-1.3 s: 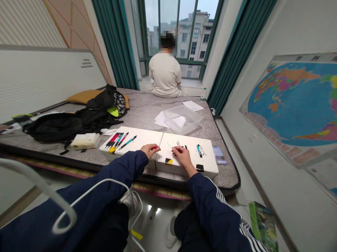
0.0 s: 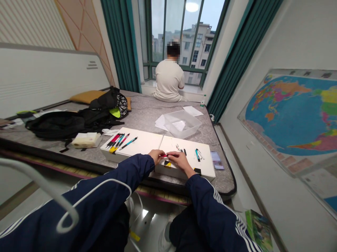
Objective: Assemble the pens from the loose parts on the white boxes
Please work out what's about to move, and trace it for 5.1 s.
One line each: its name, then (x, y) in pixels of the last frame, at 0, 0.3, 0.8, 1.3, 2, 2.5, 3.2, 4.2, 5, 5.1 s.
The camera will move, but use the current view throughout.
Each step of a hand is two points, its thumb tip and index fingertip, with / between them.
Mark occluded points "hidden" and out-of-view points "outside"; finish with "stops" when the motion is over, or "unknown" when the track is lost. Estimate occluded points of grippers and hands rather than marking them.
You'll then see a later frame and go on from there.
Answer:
red pen barrel: (162, 155) (161, 157) (160, 158) (162, 159) (162, 159) (163, 157) (162, 157) (164, 155) (156, 147) (158, 149)
left hand: (163, 158)/(166, 156) (163, 157)/(164, 156) (161, 158)/(162, 157) (162, 160)/(162, 159) (162, 160)/(163, 157) (163, 159)/(163, 157) (161, 158)/(165, 154) (163, 157)/(164, 154) (158, 143)/(155, 144) (159, 145)/(156, 147)
right hand: (169, 157)/(168, 155) (168, 157)/(169, 154) (167, 155)/(167, 161) (165, 159)/(168, 158) (167, 155)/(167, 163) (168, 154)/(168, 162) (166, 158)/(167, 159) (166, 157)/(166, 156) stops

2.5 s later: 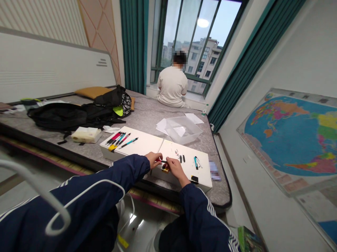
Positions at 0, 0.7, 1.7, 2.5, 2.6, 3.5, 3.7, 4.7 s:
red pen barrel: (162, 161) (160, 161) (163, 159) (156, 150) (158, 152) (157, 153) (158, 158) (159, 160)
left hand: (161, 163)/(162, 160) (159, 162)/(164, 157) (161, 161)/(163, 158) (158, 146)/(156, 147) (159, 148)/(156, 149) (157, 157)/(157, 156) (158, 161)/(159, 160) (158, 163)/(159, 162)
right hand: (167, 158)/(166, 166) (165, 162)/(166, 163) (165, 161)/(165, 160) (164, 164)/(163, 161) (164, 164)/(163, 161) (162, 166)/(164, 168) (163, 165)/(163, 167) (182, 154)/(179, 155)

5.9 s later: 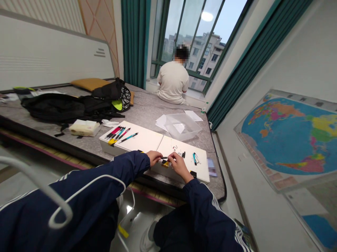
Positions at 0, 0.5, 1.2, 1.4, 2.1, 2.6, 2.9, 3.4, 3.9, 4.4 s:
red pen barrel: (162, 158) (162, 160) (161, 161) (161, 160) (164, 162) (161, 165) (161, 167) (168, 164) (167, 144) (170, 142)
left hand: (160, 159)/(162, 160) (160, 160)/(162, 161) (159, 162)/(162, 161) (159, 161)/(162, 161) (162, 162)/(164, 164) (158, 165)/(161, 167) (155, 166)/(161, 167) (163, 164)/(169, 163) (168, 147)/(167, 145) (169, 143)/(168, 142)
right hand: (170, 157)/(169, 159) (169, 158)/(168, 161) (168, 160)/(167, 161) (168, 160)/(167, 164) (171, 161)/(169, 168) (167, 165)/(166, 173) (164, 170)/(164, 176) (174, 166)/(173, 172) (193, 171)/(190, 174) (195, 162)/(192, 165)

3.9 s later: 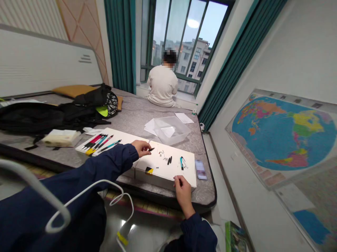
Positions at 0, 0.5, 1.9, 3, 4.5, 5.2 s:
red pen barrel: (149, 150) (151, 148) (141, 150) (151, 162) (147, 165) (147, 166)
black pen grip and tip: hidden hidden (160, 152) (161, 164) (156, 168) (155, 170)
left hand: (150, 153)/(150, 151) (150, 149)/(150, 147) (138, 151)/(137, 149) (147, 162)/(146, 161) (142, 167)/(145, 165) (141, 167)/(145, 165)
right hand: (177, 177)/(175, 180) (179, 167)/(177, 170) (161, 152)/(160, 154) (166, 166)/(165, 163) (162, 169)/(159, 169) (161, 169)/(159, 176)

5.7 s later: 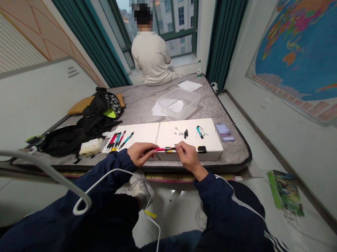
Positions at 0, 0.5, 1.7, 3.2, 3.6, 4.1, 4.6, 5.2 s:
red pen barrel: (162, 150) (167, 152) (130, 137) (131, 139) (133, 140) (128, 136) (125, 137) (121, 140)
assembled teal pen: (126, 140) (126, 140) (126, 140) (123, 136) (123, 135) (123, 135) (122, 135) (115, 142)
black pen grip and tip: (172, 149) (174, 148) (133, 133) (135, 136) (136, 136) (130, 134) (127, 134) (125, 135)
left hand: (156, 153)/(160, 150) (164, 158)/(164, 157) (128, 141)/(125, 142) (125, 142)/(122, 142) (132, 141)/(127, 141) (126, 142)/(124, 142) (127, 139)/(123, 140) (155, 129)/(150, 136)
right hand: (177, 147)/(177, 153) (166, 156)/(176, 138) (183, 141)/(182, 137) (175, 145)/(172, 145) (174, 146)/(172, 145) (173, 147)/(171, 146) (173, 147)/(170, 147) (190, 139)/(189, 139)

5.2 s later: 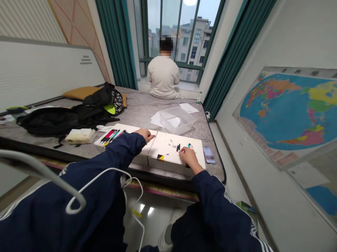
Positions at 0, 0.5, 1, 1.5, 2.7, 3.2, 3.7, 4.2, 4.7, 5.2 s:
teal pen barrel: (190, 146) (190, 146) (190, 146) (190, 146) (190, 146) (183, 144) (175, 142) (166, 139) (149, 138) (148, 143)
left hand: (156, 136)/(149, 141) (162, 143)/(159, 150) (160, 157)/(159, 159) (159, 146)/(161, 144) (162, 141)/(164, 140) (163, 141)/(164, 140) (164, 140)/(165, 137) (166, 142)/(166, 136) (153, 140)/(152, 133) (150, 145)/(150, 142)
right hand: (181, 152)/(181, 153) (180, 155)/(178, 156) (180, 154)/(179, 155) (168, 154)/(168, 154) (191, 145)/(192, 146) unknown

